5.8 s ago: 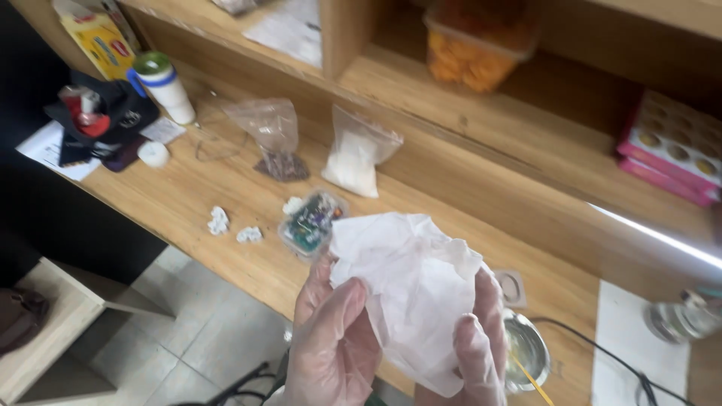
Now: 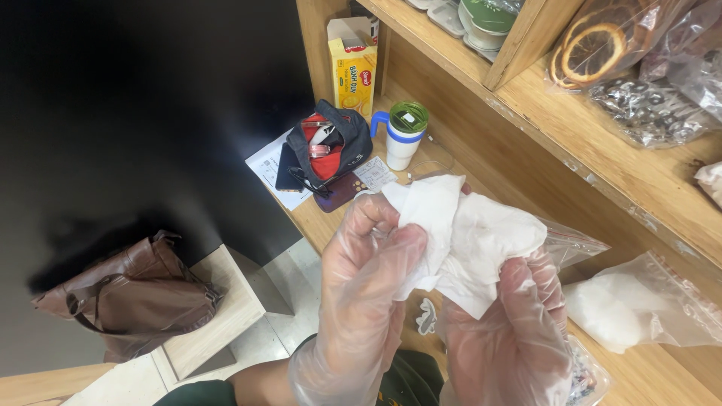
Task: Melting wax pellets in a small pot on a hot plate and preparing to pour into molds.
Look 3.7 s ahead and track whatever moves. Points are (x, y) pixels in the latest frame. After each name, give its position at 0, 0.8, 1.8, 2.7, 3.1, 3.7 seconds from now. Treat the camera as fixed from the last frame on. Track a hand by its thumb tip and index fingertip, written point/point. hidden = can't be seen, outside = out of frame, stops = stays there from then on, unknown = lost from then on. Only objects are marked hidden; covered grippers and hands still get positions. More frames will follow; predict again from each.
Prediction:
white paper tissue: (463, 239) (491, 304) (465, 272) (431, 267) (434, 270) (419, 254)
left hand: (415, 236)/(404, 220) (451, 296)/(439, 244) (461, 308)/(460, 247) (424, 240)/(418, 219) (420, 246)/(420, 227) (406, 237)/(395, 228)
right hand: (516, 348)/(510, 269) (481, 292)/(538, 248) (470, 256)/(486, 233) (448, 232)/(451, 213) (427, 240)/(431, 211) (407, 265)/(406, 233)

